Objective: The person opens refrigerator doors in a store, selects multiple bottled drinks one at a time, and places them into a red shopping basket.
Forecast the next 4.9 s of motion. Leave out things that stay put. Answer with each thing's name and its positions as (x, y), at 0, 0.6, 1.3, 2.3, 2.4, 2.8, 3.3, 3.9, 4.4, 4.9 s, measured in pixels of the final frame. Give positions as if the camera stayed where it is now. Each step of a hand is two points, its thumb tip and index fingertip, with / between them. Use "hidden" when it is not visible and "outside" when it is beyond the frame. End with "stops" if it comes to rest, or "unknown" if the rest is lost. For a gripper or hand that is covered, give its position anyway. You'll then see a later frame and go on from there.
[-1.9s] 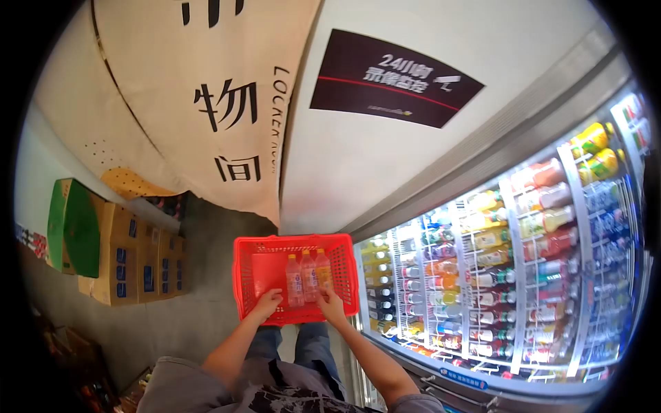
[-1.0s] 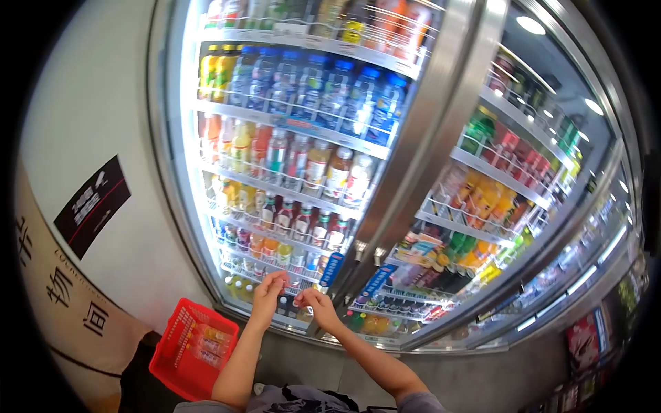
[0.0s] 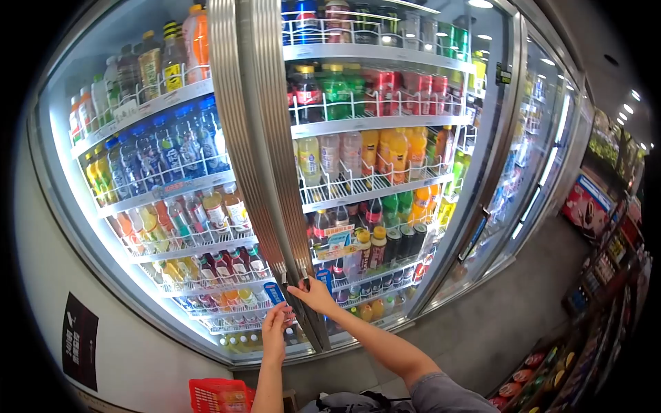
glass refrigerator door with steel frame: (380, 191) (379, 194) (385, 194) (498, 258) (530, 256) (576, 240) (573, 218) stops
orange juice bottle with black logo: (395, 155) (395, 155) (395, 155) (395, 155) (395, 155) (395, 155) (395, 155) (395, 155) (395, 146) (429, 182)
left hand: (280, 312)/(285, 305) (287, 313)/(283, 300) (274, 334)/(274, 321) (404, 387)/(417, 397) (423, 386)/(438, 391) (462, 375)/(475, 377) (380, 242)/(396, 242) (376, 143)/(385, 145) (371, 144)/(387, 148) (426, 201)/(420, 182)
right hand: (290, 288)/(302, 289) (285, 288)/(303, 291) (288, 294)/(305, 302) outside outside (493, 367)/(492, 362) (424, 261)/(420, 257) (406, 164)/(408, 157) (392, 152)/(409, 140) (436, 179)/(448, 169)

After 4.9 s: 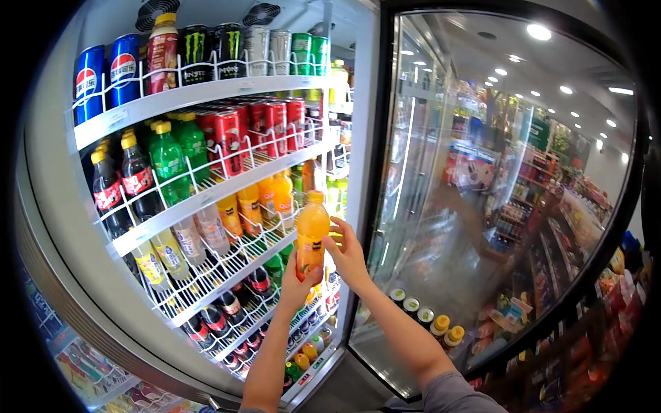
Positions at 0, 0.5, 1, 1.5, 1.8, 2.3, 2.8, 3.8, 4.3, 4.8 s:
orange juice bottle with black logo: (312, 236) (381, 301) (361, 378) outside outside outside hidden hidden outside outside
left hand: (319, 268)/(302, 245) (389, 344)/(381, 317) outside/(371, 398) outside outside unknown
right hand: (323, 241)/(332, 221) (405, 346)/(398, 317) outside/(383, 398) outside outside unknown

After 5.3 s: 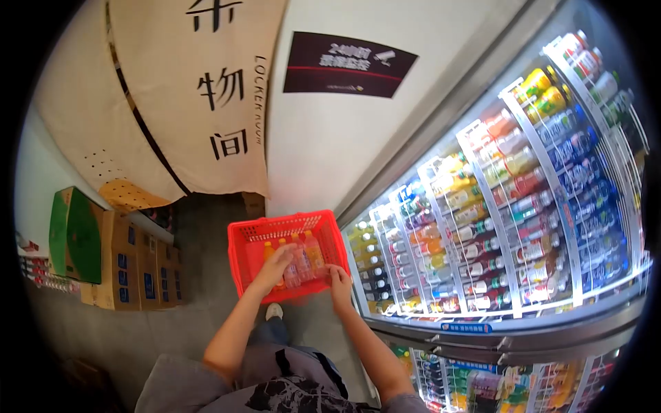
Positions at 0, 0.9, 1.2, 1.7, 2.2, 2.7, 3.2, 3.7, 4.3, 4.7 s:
glass refrigerator door with steel frame: (496, 384) (496, 384) (496, 384) (536, 386) (532, 389) (531, 394) outside outside hidden hidden
left hand: (291, 255)/(295, 248) (446, 369)/(450, 366) (452, 373)/(455, 371) (456, 351)/(458, 352) (434, 368)/(438, 370) (414, 374)/(419, 375) outside outside outside outside
right hand: (332, 269)/(327, 267) (465, 375)/(465, 368) (484, 370)/(486, 366) (491, 350)/(480, 358) (494, 353)/(483, 355) (476, 369)/(465, 371) outside unknown

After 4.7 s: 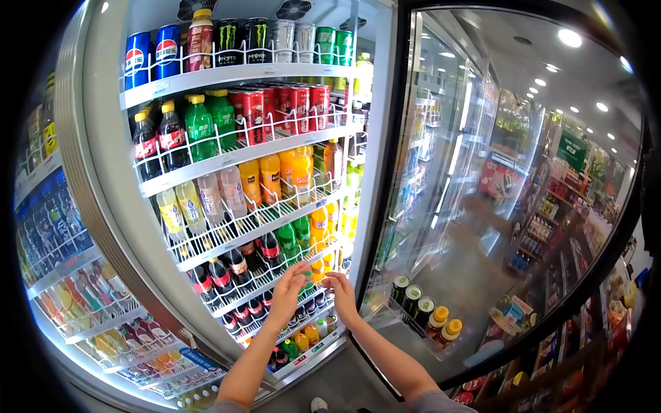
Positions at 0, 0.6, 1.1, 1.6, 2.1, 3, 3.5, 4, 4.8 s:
Qoo orange drink bottle: (299, 171) (299, 171) (301, 166) (316, 175) (338, 218) (315, 306) (230, 377) (204, 402) outside
left hand: (301, 275)/(305, 262) (281, 183)/(284, 177) (292, 185)/(290, 177) (305, 189)/(298, 167) (329, 231)/(331, 220) (322, 355)/(303, 318) outside/(231, 391) outside outside
right hand: (333, 278)/(327, 275) (331, 197)/(320, 192) (294, 168)/(313, 157) (304, 174)/(324, 162) (340, 232)/(344, 217) (332, 351)/(316, 316) outside/(234, 383) outside outside

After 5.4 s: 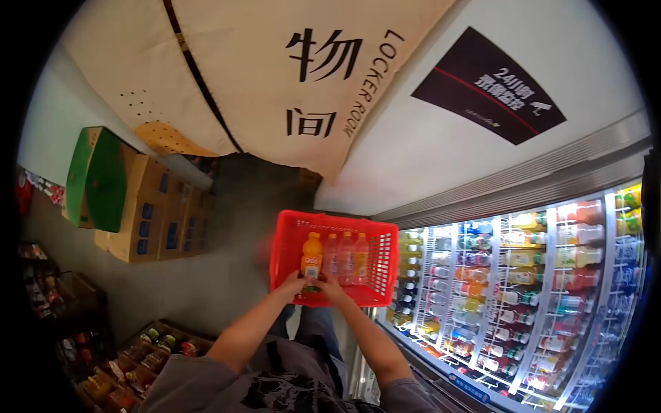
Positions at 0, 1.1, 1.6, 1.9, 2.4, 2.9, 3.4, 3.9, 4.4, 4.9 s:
Qoo orange drink bottle: (311, 261) (298, 254) (298, 252) (298, 252) (298, 252) (298, 252) hidden hidden hidden hidden
left hand: (310, 278)/(309, 274) (300, 275)/(303, 268) (370, 287)/(378, 280) (440, 358)/(447, 351) outside outside (453, 409)/(455, 410) outside outside outside
right hand: (311, 280)/(311, 273) (301, 274)/(298, 267) (396, 309)/(405, 298) (434, 374)/(445, 366) outside outside outside outside outside outside

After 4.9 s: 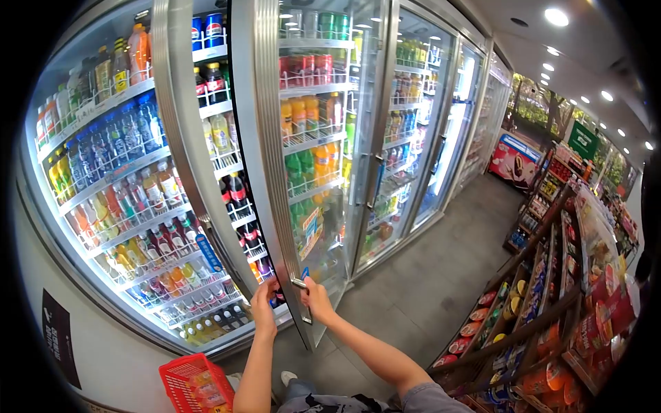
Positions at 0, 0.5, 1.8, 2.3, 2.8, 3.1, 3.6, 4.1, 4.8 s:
glass refrigerator door with steel frame: (308, 170) (410, 187) (467, 154) stops
brown tea bottle with red and white label: hidden (333, 111) (333, 111) (330, 108) (339, 104) (346, 129) (350, 167) (302, 198) (223, 237)
left hand: (263, 285)/(275, 279) (375, 303)/(391, 301) (327, 122)/(324, 119) (339, 110)/(326, 103) (339, 110)/(334, 96) (342, 125)/(343, 114) (338, 189)/(337, 175) (300, 239)/(289, 214) (231, 278)/(216, 253)
right hand: (308, 278)/(311, 300) (417, 302)/(423, 299) (343, 143)/(345, 140) (351, 137)/(349, 137) (342, 129)/(352, 121) (340, 141)/(346, 141) (348, 184)/(348, 177) (313, 228)/(300, 210) (247, 272)/(229, 245)

